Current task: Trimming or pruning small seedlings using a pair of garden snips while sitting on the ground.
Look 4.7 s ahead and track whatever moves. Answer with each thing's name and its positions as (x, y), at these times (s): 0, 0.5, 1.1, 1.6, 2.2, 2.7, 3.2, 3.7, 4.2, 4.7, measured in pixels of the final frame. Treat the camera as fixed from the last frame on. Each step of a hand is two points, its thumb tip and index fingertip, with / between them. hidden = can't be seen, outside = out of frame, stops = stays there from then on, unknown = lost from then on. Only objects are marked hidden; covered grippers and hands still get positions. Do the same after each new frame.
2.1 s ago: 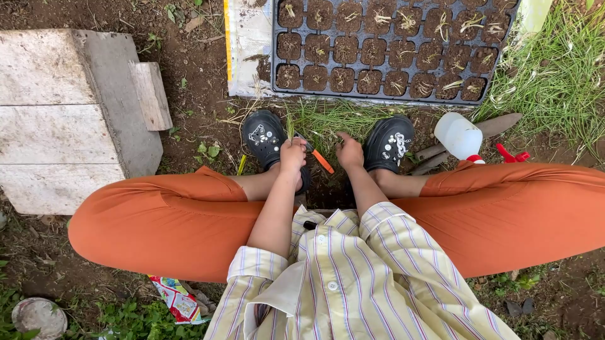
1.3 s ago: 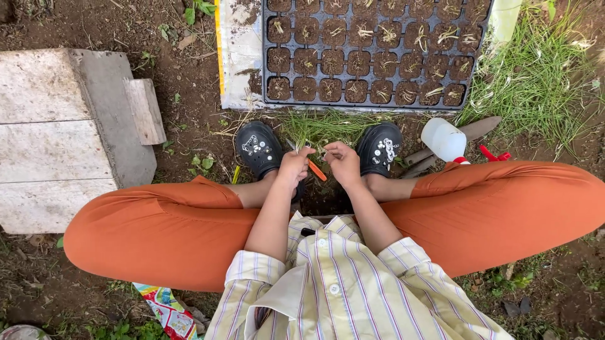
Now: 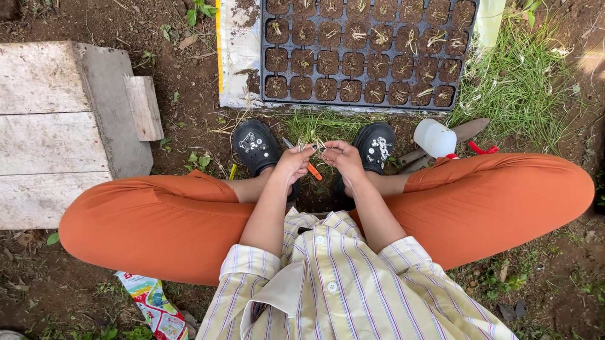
bunch of green seedlings with pale roots: (302, 145) (295, 145) (288, 144) (301, 149) (314, 154) (316, 163) (311, 158) (266, 139) (291, 145) (304, 151)
left hand: (315, 151)/(314, 148) (307, 148)/(305, 146) (289, 141)/(291, 149) (291, 130)/(313, 145) (325, 160)/(324, 161) (324, 165)/(330, 173) (311, 171)/(313, 176) (276, 143)/(282, 144) (298, 147)/(303, 155) (299, 142)/(309, 155)
right hand: (323, 152)/(325, 146) (331, 153)/(330, 145) (341, 146)/(339, 137) (314, 157)/(308, 149) (314, 150)/(322, 162) (354, 137)/(364, 141) (315, 140)/(316, 142) (334, 154)/(328, 149) (326, 157)/(320, 158) (314, 148)/(311, 146)

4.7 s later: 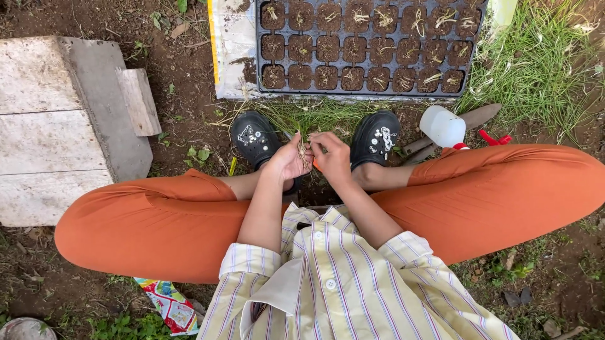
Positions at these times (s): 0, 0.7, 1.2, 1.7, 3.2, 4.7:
bunch of green seedlings with pale roots: (303, 144) (284, 133) (280, 134) (278, 133) (288, 138) (301, 138)
left hand: (299, 133)/(309, 147) (292, 135)/(296, 141) (287, 135)/(293, 140) (286, 136)/(291, 140) (299, 143)/(299, 146) (301, 134)/(310, 134)
right hand: (313, 142)/(309, 140) (338, 140)/(331, 136) (339, 136)/(334, 135) (345, 131)/(345, 126) (313, 138)/(309, 133) (308, 141)/(305, 136)

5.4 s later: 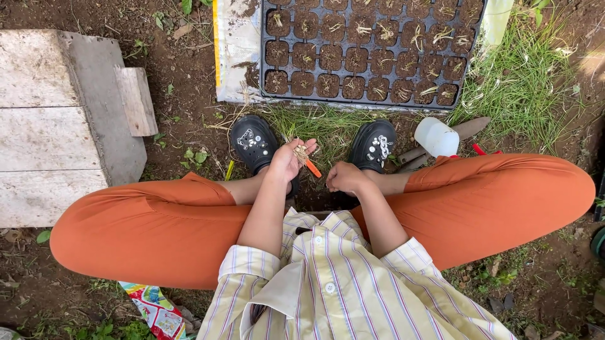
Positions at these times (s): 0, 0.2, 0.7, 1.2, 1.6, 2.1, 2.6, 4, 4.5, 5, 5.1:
bunch of green seedlings with pale roots: (298, 145) (298, 147) (292, 146) (293, 148) (297, 148) (302, 146) (290, 143) (281, 135) stops
left hand: (298, 140)/(303, 143) (299, 139)/(304, 144) (294, 138)/(299, 141) (296, 147)/(301, 151) (298, 143)/(303, 148) (289, 118)/(310, 145) (291, 145)/(296, 148) (283, 134)/(289, 140) (284, 134)/(290, 140) stops
right hand: (329, 185)/(327, 185) (309, 178)/(319, 163) (339, 190)/(336, 190) (325, 123)/(319, 114) (318, 121)/(318, 118) (310, 148)/(307, 142) (353, 161)/(350, 159) (321, 172)/(321, 151) (342, 165)/(344, 156) stops

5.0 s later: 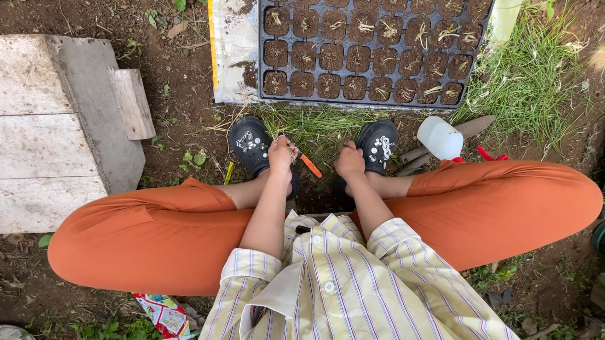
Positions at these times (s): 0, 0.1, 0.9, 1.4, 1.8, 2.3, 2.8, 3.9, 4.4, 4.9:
bunch of green seedlings with pale roots: (281, 137) (280, 137) (285, 137) (289, 143) (295, 150) (305, 152) (307, 155) (296, 156) (303, 157) (305, 164)
left hand: (282, 136)/(288, 142) (283, 136)/(288, 143) (287, 134)/(293, 140) (290, 140)/(295, 147) (297, 143)/(301, 148) (311, 147)/(320, 151) (310, 141)/(310, 148) (302, 153)/(309, 158) (310, 151)/(315, 154) (315, 150)/(320, 155)
right hand: (341, 160)/(341, 156) (340, 163)/(339, 157) (320, 156)/(316, 155) (345, 160)/(342, 154) (387, 166)/(380, 156) (331, 149)/(330, 143) (317, 158)/(316, 155) (325, 134)/(328, 125) (350, 145)/(351, 135) (322, 154)/(324, 151)

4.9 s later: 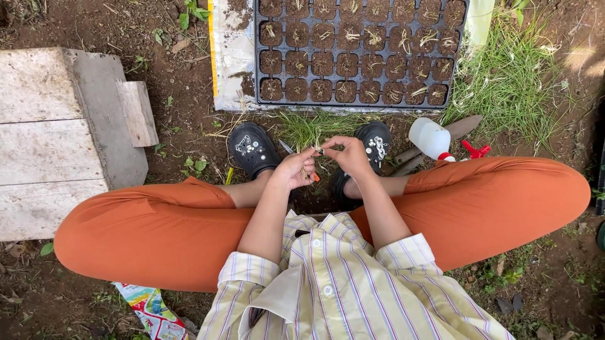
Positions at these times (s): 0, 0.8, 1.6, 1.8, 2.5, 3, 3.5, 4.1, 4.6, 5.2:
bunch of green seedlings with pale roots: (305, 162) (302, 161) (302, 159) (303, 156) (314, 160) (324, 173) (324, 168) (322, 160) stops
left hand: (314, 148)/(319, 154) (312, 153)/(310, 156) (307, 142)/(312, 153) (295, 134)/(315, 154) (324, 160)/(327, 159) (331, 172)/(329, 176) (329, 163)/(329, 169) (313, 149)/(320, 161) (311, 152)/(317, 160) (313, 151)/(315, 157)
right hand: (320, 151)/(322, 147) (328, 151)/(326, 146) (328, 152)/(323, 145) (344, 138)/(343, 132) (317, 147)/(320, 160) (331, 138)/(329, 140) (335, 136)/(333, 137) (340, 132)/(335, 135) (329, 134)/(323, 139) (332, 136)/(326, 137)

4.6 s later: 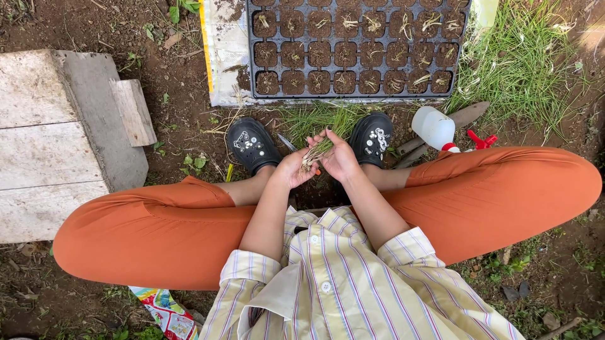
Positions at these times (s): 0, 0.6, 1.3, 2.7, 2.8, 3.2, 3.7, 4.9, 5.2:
bunch of green seedlings with pale roots: (318, 151) (318, 151) (325, 167) (306, 153) (299, 150) (264, 126) (278, 136) (280, 132) (291, 142)
orange-handled knife: (288, 144) (288, 144) (288, 144) (288, 144) (288, 144) (288, 144) (288, 144) (307, 159) (330, 165)
left hand: (310, 146)/(315, 154) (311, 146)/(314, 152) (328, 157)/(323, 172) (305, 159)/(303, 167) (298, 153)/(294, 161) (260, 137)/(261, 151) (282, 137)/(283, 144) (283, 134)/(285, 139) (293, 147)/(294, 153)
right hand: (326, 129)/(320, 134) (330, 130)/(323, 132) (326, 130)/(322, 135) (363, 126)/(358, 126) (364, 128)/(360, 127) (370, 128)/(365, 127) (326, 161)/(317, 154) (344, 182)/(340, 176) (339, 148)/(330, 154)

